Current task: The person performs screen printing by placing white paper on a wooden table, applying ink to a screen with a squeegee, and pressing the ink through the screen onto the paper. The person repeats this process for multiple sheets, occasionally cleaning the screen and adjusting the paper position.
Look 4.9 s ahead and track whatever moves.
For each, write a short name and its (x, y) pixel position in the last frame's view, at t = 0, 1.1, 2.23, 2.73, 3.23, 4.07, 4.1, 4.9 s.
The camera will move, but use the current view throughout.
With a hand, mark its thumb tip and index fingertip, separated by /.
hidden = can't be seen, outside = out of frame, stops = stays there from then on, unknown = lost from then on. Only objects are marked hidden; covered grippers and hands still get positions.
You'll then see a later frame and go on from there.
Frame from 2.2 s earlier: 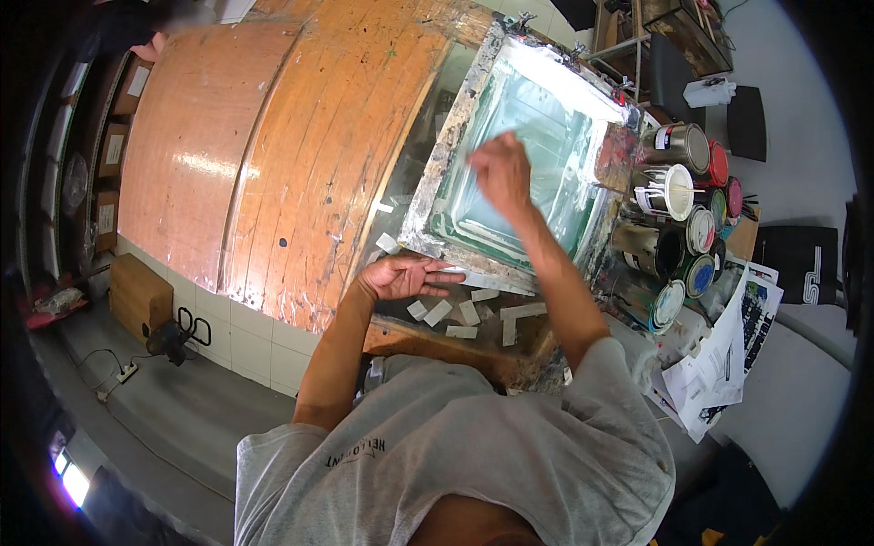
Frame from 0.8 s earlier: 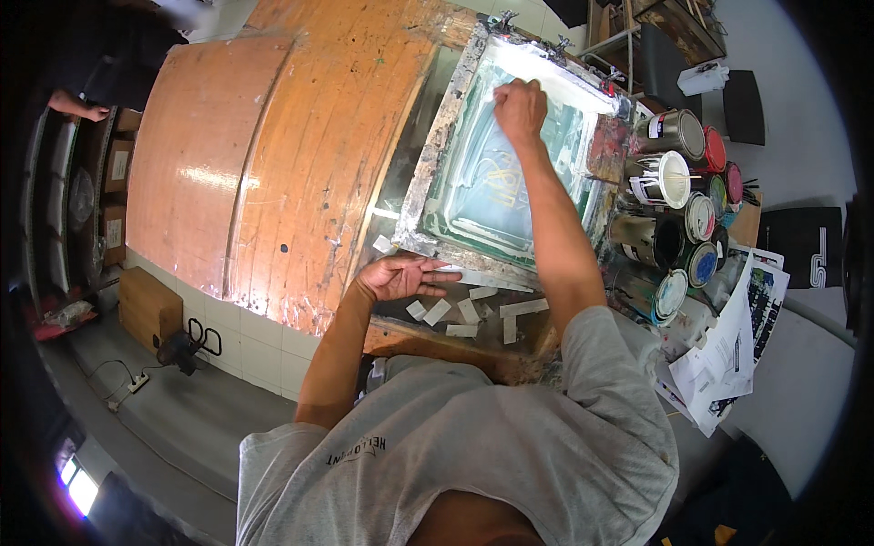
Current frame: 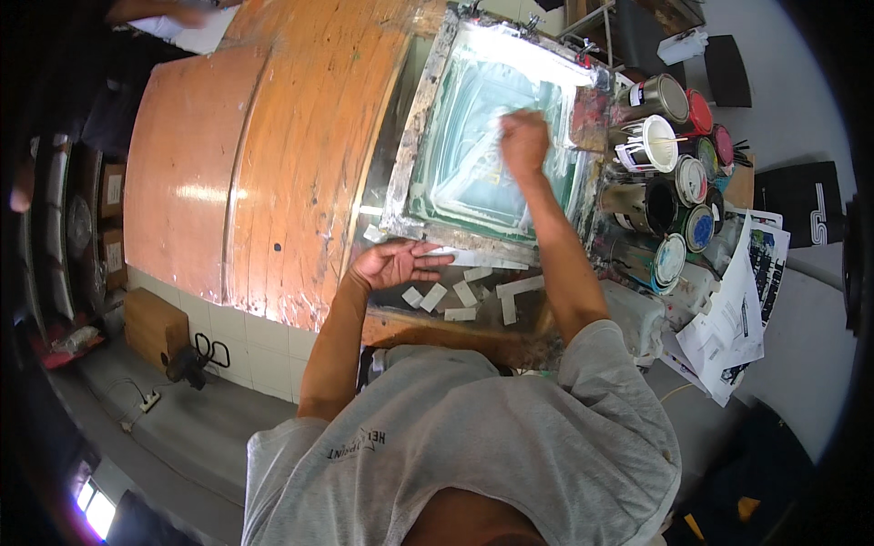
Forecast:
small ink-stained wiping wad: (500, 127) (465, 130) (465, 95) (477, 198) (484, 187) (462, 80) (464, 75) (491, 100)
left hand: (409, 241)/(437, 247) (413, 241)/(438, 247) (408, 244)/(433, 250) (418, 249)/(446, 246) (435, 232)/(465, 236) (411, 245)/(444, 252) stops
right hand: (506, 129)/(504, 132) (468, 137)/(467, 140) (468, 104)/(464, 104) (481, 192)/(478, 191) (490, 177)/(483, 174) (471, 83)/(467, 85) (469, 80)/(465, 82) (495, 104)/(488, 102)

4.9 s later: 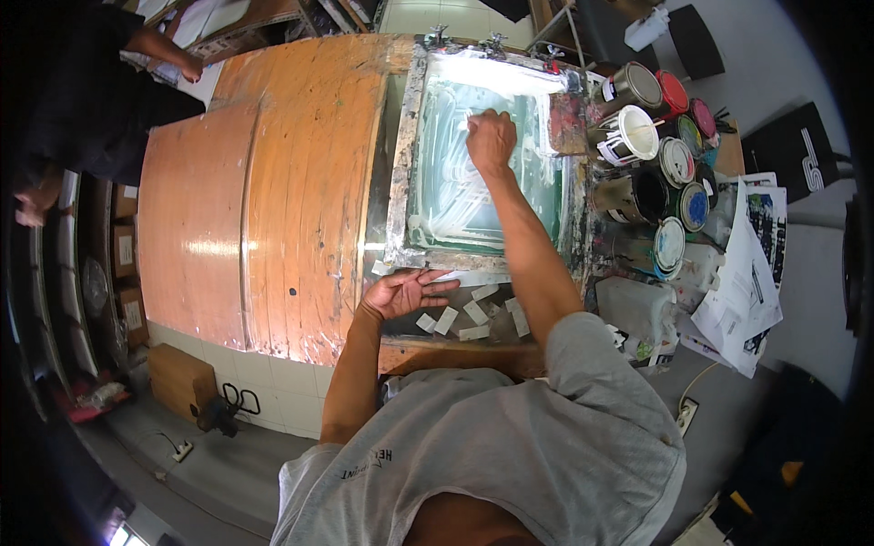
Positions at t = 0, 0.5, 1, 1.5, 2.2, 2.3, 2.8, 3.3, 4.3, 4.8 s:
small ink-stained wiping wad: (471, 123) (510, 193) (447, 110) (517, 220) (438, 204) (425, 227) (439, 181) (470, 198) (502, 168) (453, 128)
right hand: (476, 126)/(469, 126) (522, 196)/(518, 194) (446, 124)/(445, 122) (525, 221)/(521, 219) (446, 201)/(439, 205) (429, 229)/(427, 235) (447, 171)/(444, 177) (482, 194)/(470, 194) (503, 162)/(498, 163) (463, 132)/(457, 132)

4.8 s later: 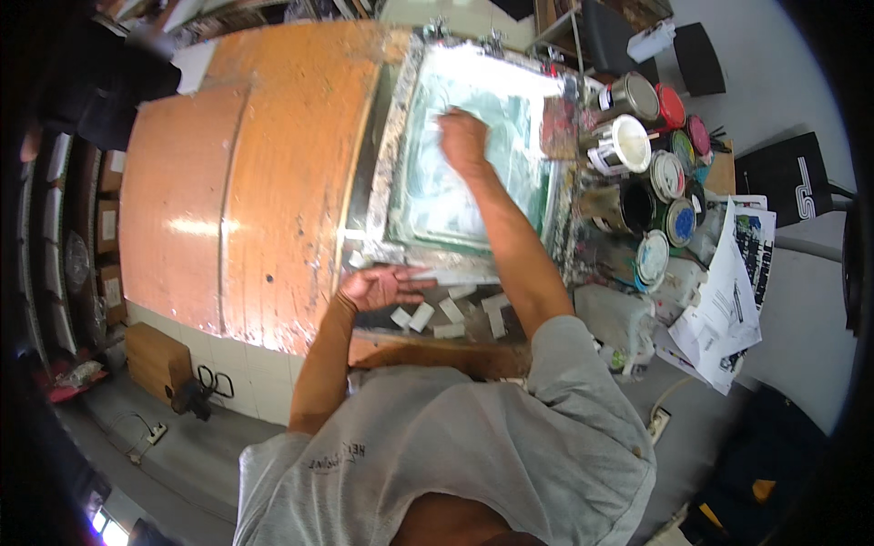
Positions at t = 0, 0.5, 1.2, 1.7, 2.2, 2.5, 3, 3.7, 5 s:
small ink-stained wiping wad: (438, 123) (506, 158) (487, 223) (417, 195) (495, 219) (492, 214) (479, 208) stops
small white tub with green contents: hidden hidden hidden hidden (623, 352) (623, 352) (624, 347) (654, 326) (617, 349)
crumpled white tissue: hidden hidden (584, 344) (584, 344) (584, 344) (584, 344) (584, 344) (584, 344) (576, 328)
left hand: (390, 268)/(425, 269) (393, 264)/(425, 265) (400, 265)/(426, 269) (400, 260)/(414, 264) (390, 263)/(405, 268) (383, 257)/(404, 258) (383, 256)/(397, 256) (389, 258)/(400, 256) (416, 288)/(431, 282)
right hand: (448, 128)/(441, 127) (507, 158)/(505, 165) (488, 223)/(486, 217) (427, 195)/(426, 197) (496, 218)/(494, 217) (493, 229)/(489, 211) (624, 359)/(638, 356) (637, 340)/(640, 341) (570, 324)/(579, 324)

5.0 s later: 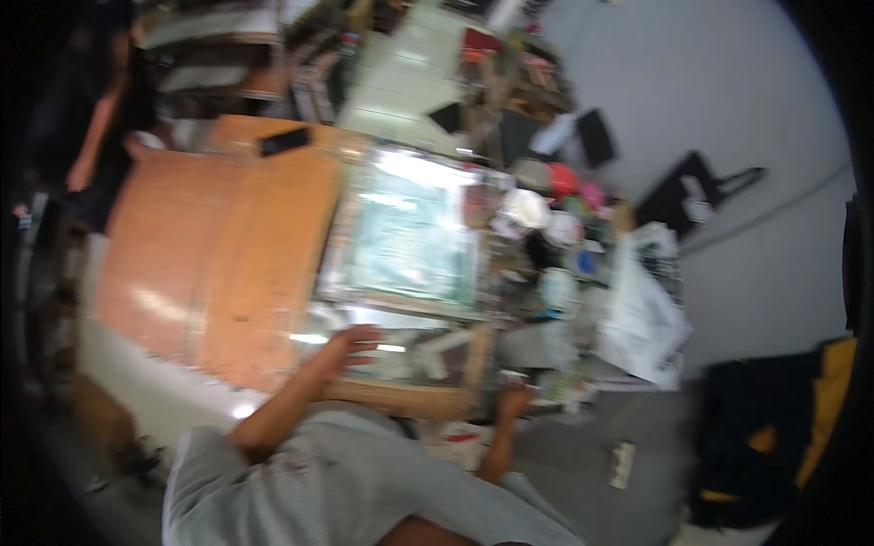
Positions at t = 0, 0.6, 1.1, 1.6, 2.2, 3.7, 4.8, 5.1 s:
crumpled white tissue: (513, 379) (511, 375) (513, 372) (517, 369) (514, 362) (512, 356) hidden hidden
right hand: (508, 378)/(516, 378) (515, 374)/(517, 373) (512, 378)/(520, 375) (517, 377)/(523, 367) (511, 370)/(528, 359) (510, 360)/(531, 356) (310, 350)/(317, 343) (286, 350)/(290, 341)

